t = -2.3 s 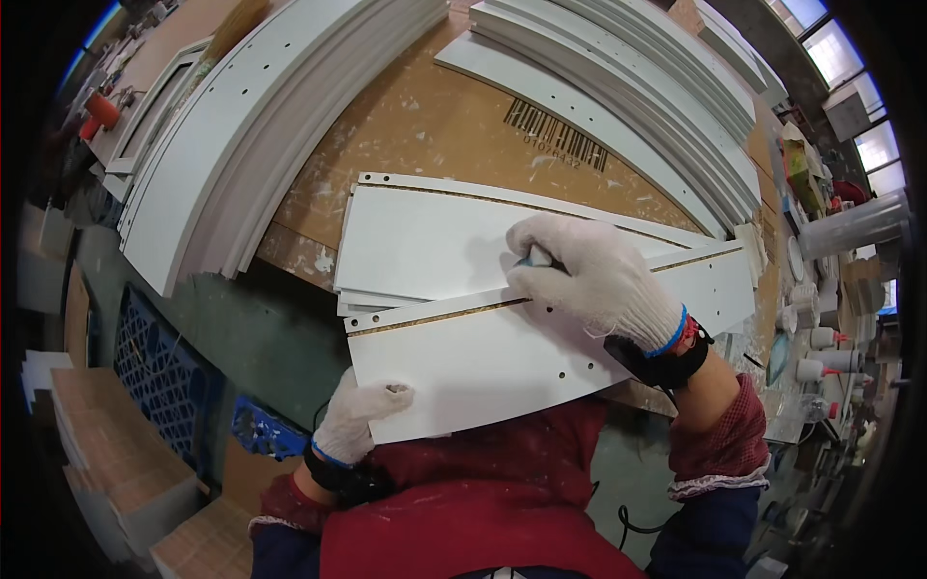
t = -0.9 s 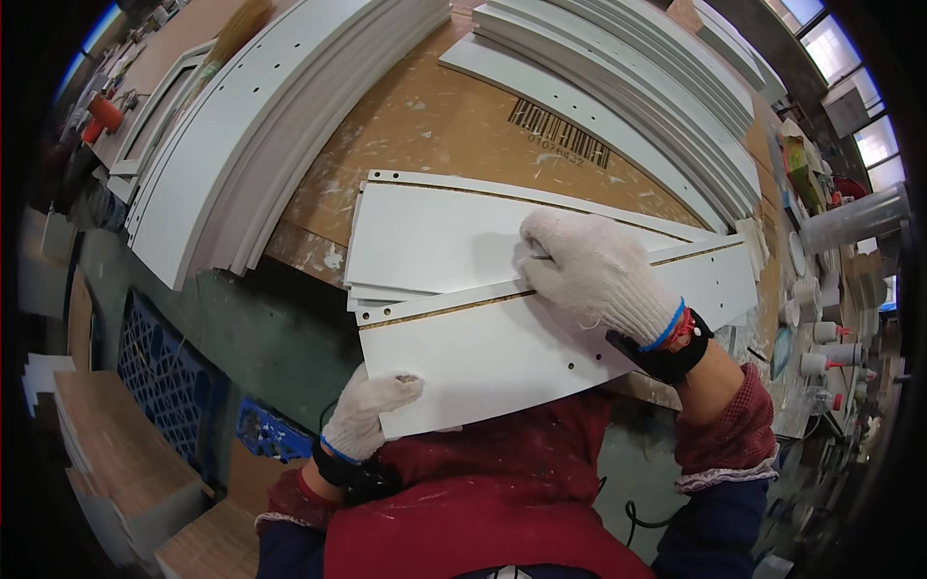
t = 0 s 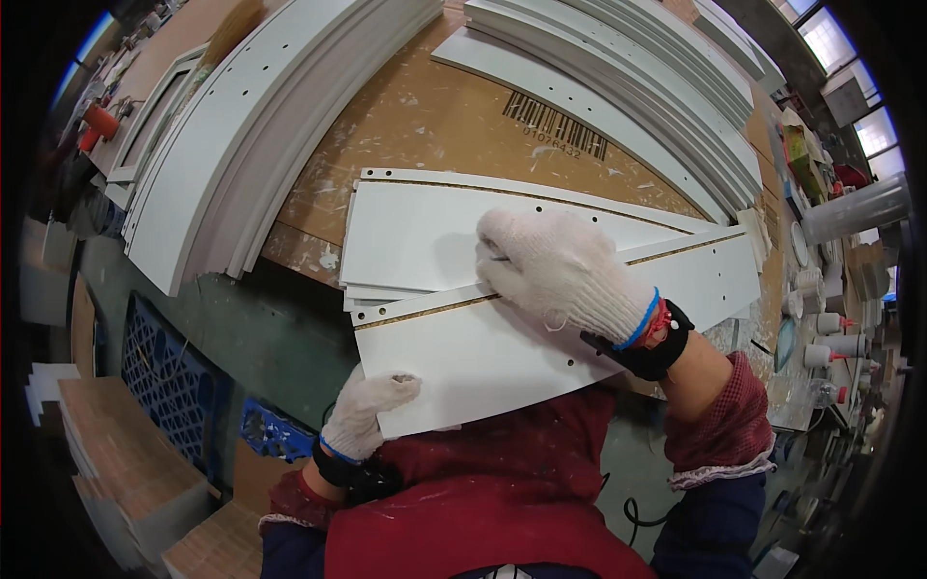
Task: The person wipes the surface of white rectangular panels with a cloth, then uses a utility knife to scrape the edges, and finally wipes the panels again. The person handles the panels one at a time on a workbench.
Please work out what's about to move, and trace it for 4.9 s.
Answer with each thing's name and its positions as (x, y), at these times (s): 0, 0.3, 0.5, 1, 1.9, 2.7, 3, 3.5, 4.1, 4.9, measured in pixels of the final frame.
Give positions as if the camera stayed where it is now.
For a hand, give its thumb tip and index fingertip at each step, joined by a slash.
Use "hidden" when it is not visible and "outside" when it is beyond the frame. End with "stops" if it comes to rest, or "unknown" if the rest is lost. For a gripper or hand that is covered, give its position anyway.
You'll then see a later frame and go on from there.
white grooved panel with drilled holes: (565, 324) (567, 323) (573, 322) (603, 307) (239, 57) (292, 24) stops
white grooved panel with drilled holes: (471, 234) (471, 234) (471, 234) (471, 234) (471, 234) (591, 260) (585, 274) (561, 294) (525, 311) (561, 304)
small blue scraper blade: (494, 252) (535, 246) (656, 241) (741, 352) (689, 329) (734, 334) (760, 333) (741, 318) (765, 257) hidden
left hand: (412, 382)/(420, 342) (414, 381)/(420, 340) (415, 381)/(426, 346) (410, 379)/(436, 332) (102, 234)/(121, 209) (443, 318)/(446, 223) (439, 323)/(438, 213) (386, 324)/(365, 219) (301, 284)/(297, 249) (329, 320)/(341, 334)
right hand: (497, 271)/(507, 254) (537, 252)/(548, 238) (657, 236)/(652, 221) (762, 351)/(750, 336) (703, 331)/(700, 311) (753, 335)/(739, 321) (773, 337)/(768, 328) (753, 322)/(752, 313) (772, 263)/(772, 258) (735, 234)/(755, 220)

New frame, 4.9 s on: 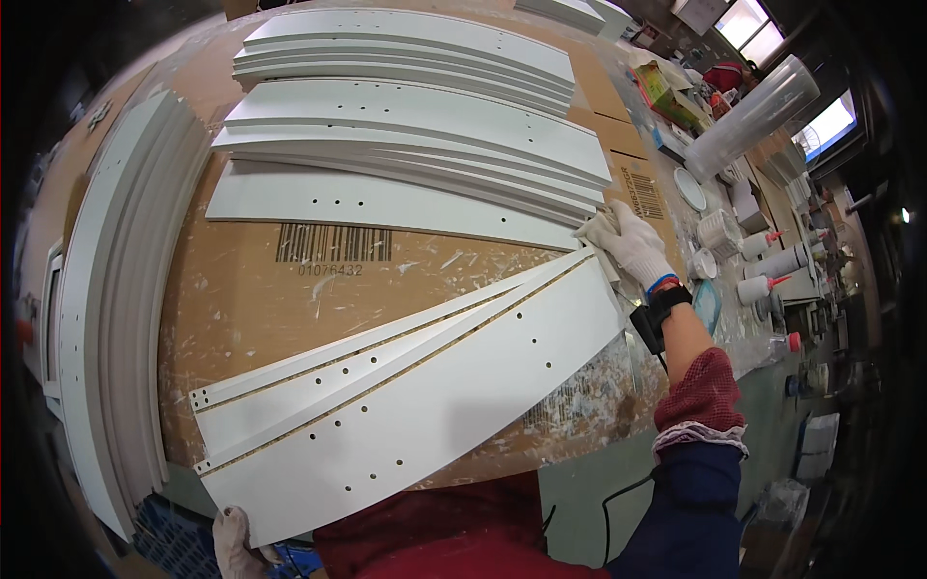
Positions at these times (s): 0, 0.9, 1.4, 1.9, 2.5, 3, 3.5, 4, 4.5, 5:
white grooved panel with drilled holes: (413, 413) (421, 411) (425, 411) (433, 419) (429, 402) (431, 405) (440, 406) (446, 405) (448, 421) (457, 413)
cream wiping cloth: (601, 234) (594, 271) (575, 277) (593, 284) (390, 495) (535, 356) (523, 337) (614, 254) (580, 266) (602, 252)
left hand: (231, 510)/(248, 511) (241, 503)/(263, 502) (246, 504)/(260, 506) (281, 505)/(289, 507) (273, 498)/(286, 494) (276, 507)/(280, 495) (265, 501)/(267, 486) (262, 505)/(278, 499) (267, 513)/(270, 496) (271, 513)/(271, 494)
right hand: (592, 235)/(615, 202) (577, 255)/(580, 237) (549, 255)/(550, 239) (584, 255)/(593, 234) (364, 489)/(350, 449) (542, 347)/(543, 313) (513, 362)/(543, 309) (612, 246)/(627, 247) (569, 246)/(581, 248) (578, 241)/(588, 239)

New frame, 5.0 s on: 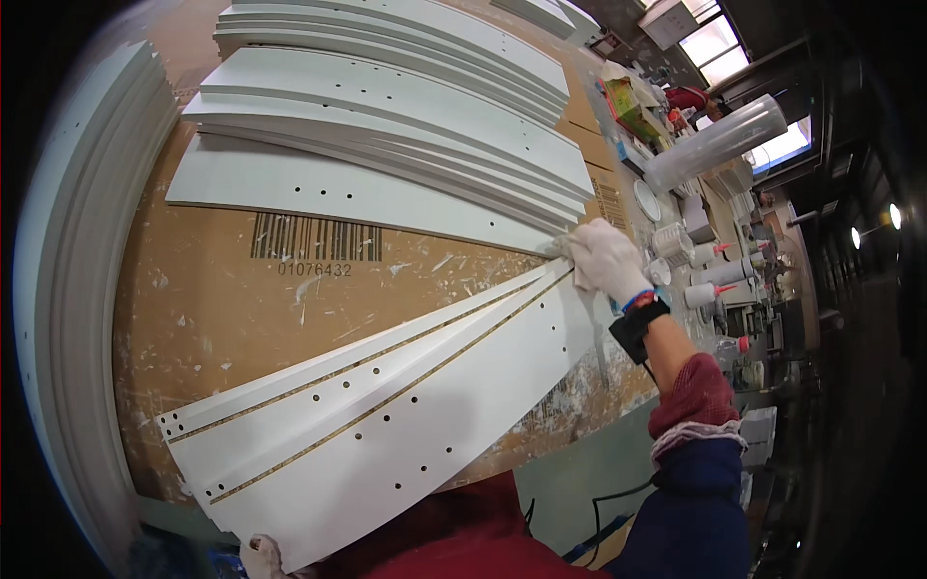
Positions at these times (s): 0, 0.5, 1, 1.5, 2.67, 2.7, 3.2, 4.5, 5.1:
white grooved panel with drilled holes: (432, 413) (412, 417) (404, 418) (392, 419) (406, 429) (407, 432) (362, 487) (350, 474) (361, 464)
cream wiping cloth: (575, 258) (542, 277) (533, 291) (503, 318) (366, 475) (335, 503) (477, 389) (223, 497) (214, 500)
left hand: (260, 539)/(251, 516) (253, 542)/(244, 513) (253, 540)/(241, 513) (251, 542)/(235, 518) (219, 534)/(258, 485) (217, 531)/(261, 483) (286, 535)/(307, 498) (314, 536)/(321, 502) (307, 532)/(314, 505)
right hand: (555, 247)/(562, 244) (542, 255)/(547, 252) (533, 282)/(526, 270) (512, 330)/(509, 321) (393, 462)/(389, 457) (356, 498)/(342, 493) (476, 394)/(465, 371) (236, 504)/(232, 485) (228, 491)/(218, 475)

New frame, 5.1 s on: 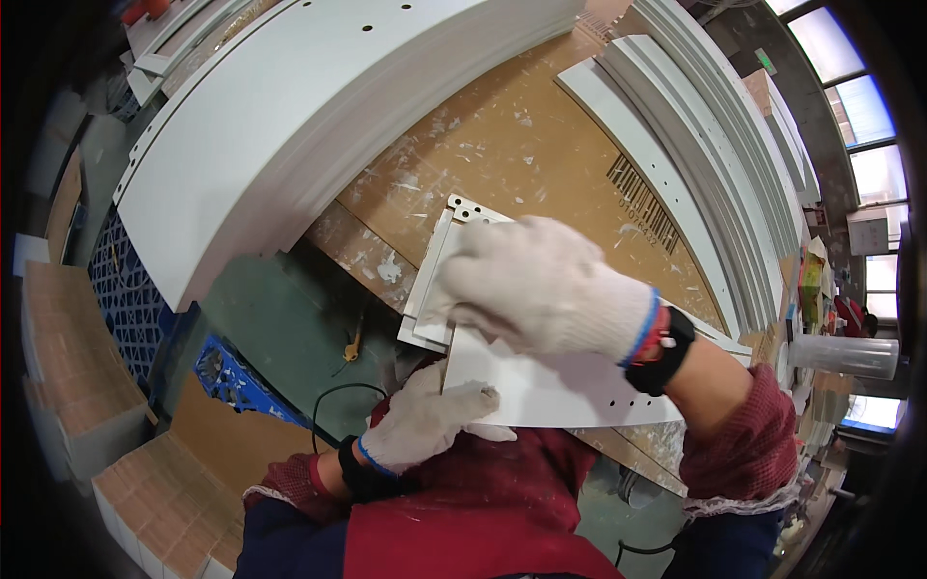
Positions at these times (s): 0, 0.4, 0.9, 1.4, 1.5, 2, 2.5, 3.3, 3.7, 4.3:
white grooved panel with drilled holes: (608, 369) (611, 372) (593, 374) (594, 385) (596, 387) (610, 371) (621, 377) (605, 356) (601, 352) (595, 344)
cream wiping cloth: (446, 301) (683, 358) (606, 329) (447, 306) (448, 309) (477, 315) (626, 401) (723, 395) (721, 405) (734, 417)
left hand: (492, 395)/(502, 378) (488, 396)/(500, 370) (483, 413)/(492, 388) (487, 422)/(494, 396) (487, 422)/(494, 396) (459, 376)/(491, 367) (455, 332)/(503, 346) (413, 322)/(442, 312) (386, 342)/(440, 318) (350, 410)/(342, 397)
right hand: (482, 306)/(484, 286) (679, 355)/(676, 345) (609, 328)/(600, 315) (491, 320)/(473, 316) (503, 324)/(493, 317) (504, 349)/(511, 328) (617, 409)/(613, 402) (730, 386)/(733, 385) (735, 399)/(738, 393) (763, 406)/(765, 395)

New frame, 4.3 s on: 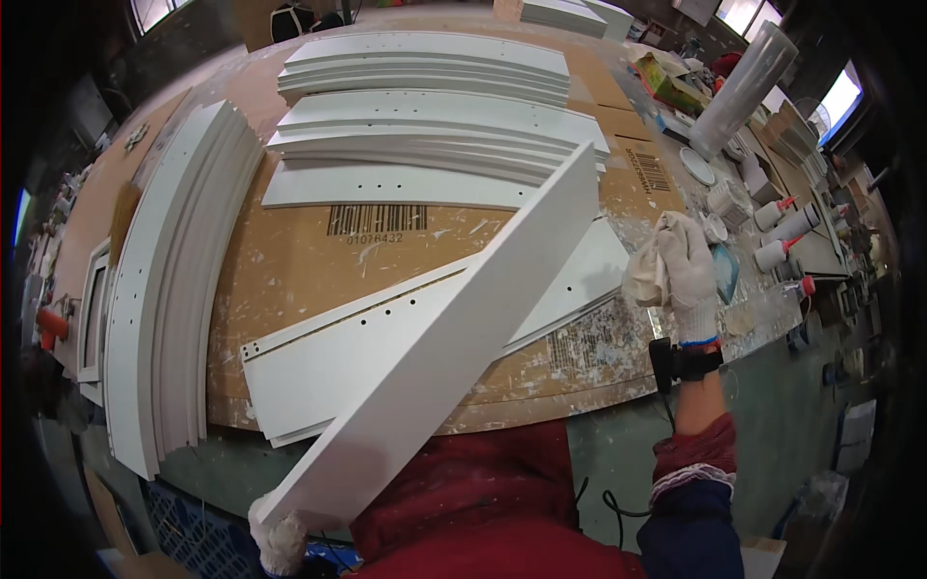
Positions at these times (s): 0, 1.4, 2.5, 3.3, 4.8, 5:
white grooved panel with drilled holes: (456, 340) (455, 362) (470, 366) (477, 377) (466, 375) (462, 384)
cream wiping cloth: (646, 272) (568, 247) (561, 239) (535, 200) (524, 217) (516, 240)
left hand: (299, 512)/(292, 506) (299, 514)/(311, 502) (294, 515)/(307, 499) (308, 524)/(315, 505) (306, 511)/(307, 488) (307, 509)/(305, 490)
right hand: (662, 233)/(660, 219) (564, 230)/(573, 229) (553, 242)/(559, 237) (509, 193)/(514, 200) (512, 207)/(515, 206) (509, 217)/(521, 217)

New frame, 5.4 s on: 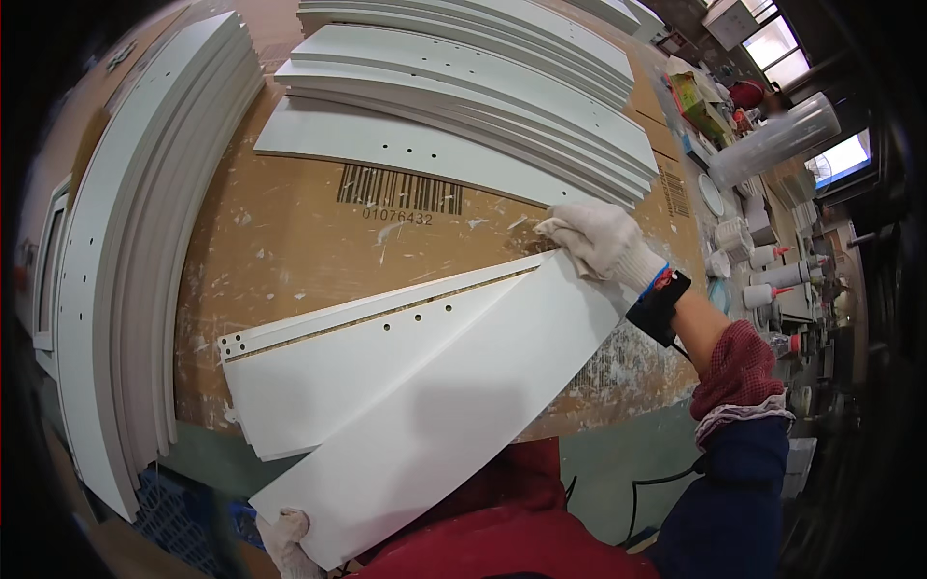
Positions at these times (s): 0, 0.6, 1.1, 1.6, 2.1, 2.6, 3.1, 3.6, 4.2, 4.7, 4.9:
white grooved panel with drilled holes: (471, 388) (484, 382) (456, 408) (436, 425) (443, 411) (448, 429) (424, 437) (456, 405) (450, 424) (438, 431) (419, 433)
cream wiping cloth: (565, 243) (491, 328) (563, 313) (445, 429) (320, 455) (453, 384) (371, 433) (294, 428) (515, 405) (384, 504) (447, 483)
left hand: (294, 517)/(290, 498) (295, 485)/(295, 476) (268, 468)/(329, 431) (274, 461)/(346, 426) (294, 448)/(331, 414) (394, 486)/(391, 444) (385, 488)/(388, 449) (389, 489)/(375, 450) (362, 462)/(365, 447) (375, 456)/(376, 427) (374, 459)/(375, 429)
right hand: (557, 216)/(562, 214) (476, 345)/(472, 309) (558, 312)/(561, 279) (456, 428)/(442, 397) (316, 449)/(288, 420) (446, 379)/(412, 359) (370, 432)/(336, 411) (322, 489)/(277, 488) (529, 407)/(513, 384) (390, 527)/(357, 528) (461, 502)/(427, 500)

